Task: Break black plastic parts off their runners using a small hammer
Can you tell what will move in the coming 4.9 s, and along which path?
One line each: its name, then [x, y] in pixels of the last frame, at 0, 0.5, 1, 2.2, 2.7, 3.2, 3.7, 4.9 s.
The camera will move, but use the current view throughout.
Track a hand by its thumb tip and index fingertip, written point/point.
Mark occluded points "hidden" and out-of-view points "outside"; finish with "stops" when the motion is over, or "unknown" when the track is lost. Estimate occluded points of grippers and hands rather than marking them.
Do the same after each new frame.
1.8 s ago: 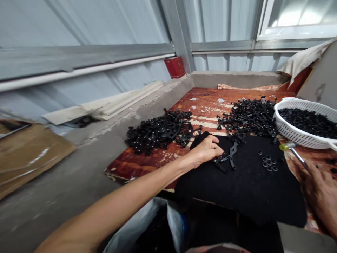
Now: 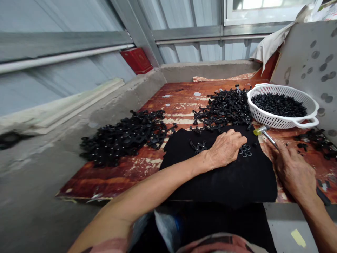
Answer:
left hand: [238, 145]/[242, 146] [239, 145]/[245, 146] [238, 146]/[238, 150] [246, 154]/[244, 154] [249, 164]/[244, 161] [259, 143]/[260, 143] [243, 136]/[246, 142] [247, 145]/[248, 147]

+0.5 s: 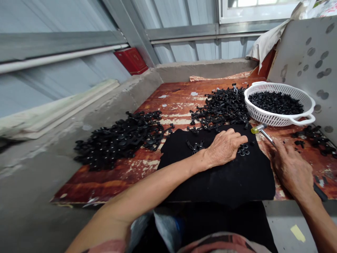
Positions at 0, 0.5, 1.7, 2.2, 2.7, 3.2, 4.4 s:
left hand: [237, 144]/[242, 144] [236, 145]/[236, 149] [243, 153]/[242, 153] [246, 163]/[242, 160] [256, 141]/[258, 141] [240, 135]/[244, 141] [245, 143]/[246, 145]

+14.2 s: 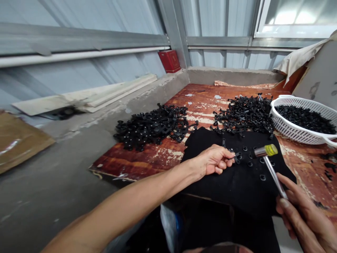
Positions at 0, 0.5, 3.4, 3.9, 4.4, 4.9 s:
small hammer with yellow-tipped head: [282, 193] [267, 176] hidden hidden [286, 178] [282, 165]
branched black plastic runner: [236, 156] [236, 156] [238, 144] [240, 145] stops
left hand: [235, 156]/[232, 160] [235, 156]/[232, 160] [236, 143]/[238, 146] stops
right hand: [281, 198]/[276, 176] [274, 187]/[263, 162] unknown

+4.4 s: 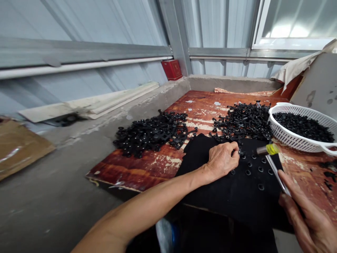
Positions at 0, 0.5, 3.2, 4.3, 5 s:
small hammer with yellow-tipped head: [285, 189] [280, 174] [302, 199] [302, 199] [295, 199]
branched black plastic runner: [239, 153] [239, 150] [242, 169] [243, 170] [246, 170]
left hand: [234, 153]/[238, 154] [235, 152]/[238, 154] [244, 170]/[245, 171] [245, 170]/[246, 172] [245, 171]/[243, 174]
right hand: [289, 199]/[281, 173] [282, 186]/[274, 161] [299, 206]/[300, 186] [297, 207]/[298, 187] [292, 210]/[290, 183]

